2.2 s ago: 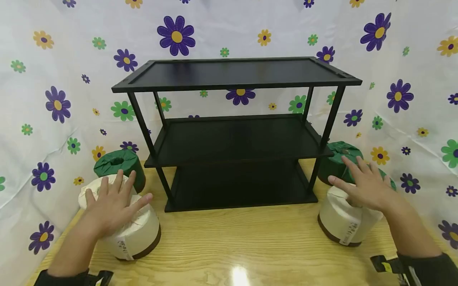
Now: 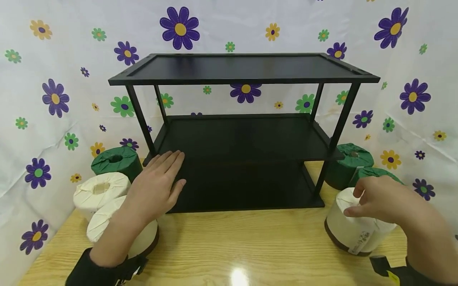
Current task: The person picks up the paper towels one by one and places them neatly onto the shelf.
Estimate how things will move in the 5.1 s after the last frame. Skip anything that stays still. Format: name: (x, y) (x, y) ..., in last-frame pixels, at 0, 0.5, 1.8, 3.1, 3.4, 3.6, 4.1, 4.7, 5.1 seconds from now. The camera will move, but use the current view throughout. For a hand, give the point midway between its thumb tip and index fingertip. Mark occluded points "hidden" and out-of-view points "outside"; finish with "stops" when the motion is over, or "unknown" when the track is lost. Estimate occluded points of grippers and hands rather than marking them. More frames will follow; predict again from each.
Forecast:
white wrapped paper roll: (357, 222) (356, 222) (343, 211) (305, 225) (298, 227) (296, 227) (298, 228) stops
right hand: (336, 202) (328, 206) (326, 200) (297, 219) (289, 224) (284, 227) (288, 209) (294, 198) (291, 200)

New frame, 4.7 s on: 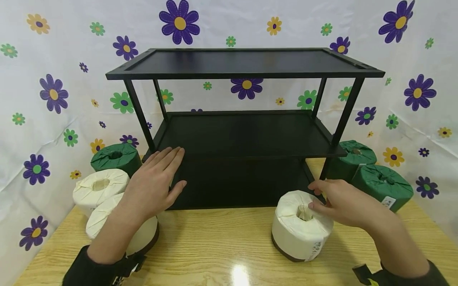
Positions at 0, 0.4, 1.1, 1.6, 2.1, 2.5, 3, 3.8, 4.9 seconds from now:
white wrapped paper roll: (301, 226) (302, 225) (296, 226) (283, 226) (267, 225) stops
right hand: (295, 196) (292, 198) (288, 197) (277, 197) (273, 202) (276, 206) (272, 209) (271, 212) (272, 215)

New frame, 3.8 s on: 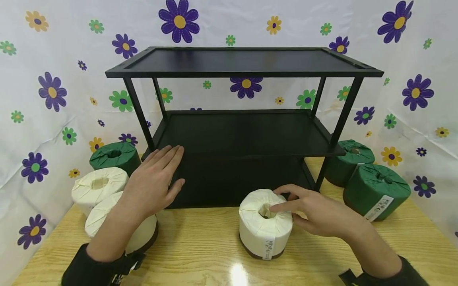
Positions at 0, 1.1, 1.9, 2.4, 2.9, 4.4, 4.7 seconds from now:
right hand: (270, 210) (271, 214) (268, 217) (266, 219) (272, 209) (265, 219) (264, 219)

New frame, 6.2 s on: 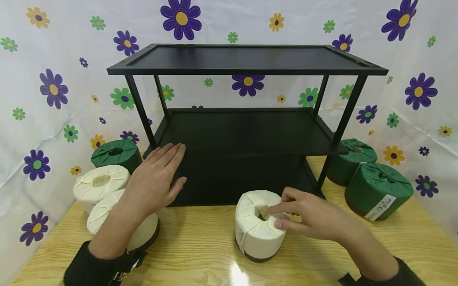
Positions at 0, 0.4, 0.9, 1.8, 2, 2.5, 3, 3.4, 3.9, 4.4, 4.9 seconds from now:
right hand: (261, 214) (269, 211) (269, 219) (267, 221) (267, 221) (265, 223) (264, 227) (267, 226) (268, 218) (266, 223) (266, 225)

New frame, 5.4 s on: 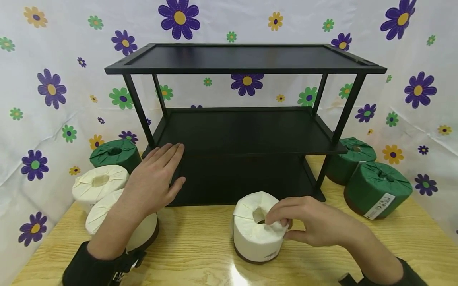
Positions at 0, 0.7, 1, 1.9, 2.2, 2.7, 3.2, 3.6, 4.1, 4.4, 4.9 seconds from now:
right hand: (266, 226) (270, 213) (269, 216) (265, 215) (265, 216) stops

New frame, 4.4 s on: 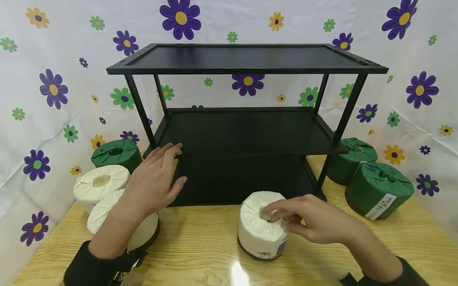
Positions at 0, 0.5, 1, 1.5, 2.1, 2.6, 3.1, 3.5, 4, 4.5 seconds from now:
white wrapped paper roll: (263, 226) (262, 226) (264, 226) (265, 225) (265, 225) (266, 222) (271, 216) (280, 205) (287, 194) (287, 189)
right hand: (264, 215) (264, 218) (274, 214) (272, 219) (270, 219) (267, 222) (272, 216) (279, 206) (281, 193) (285, 189)

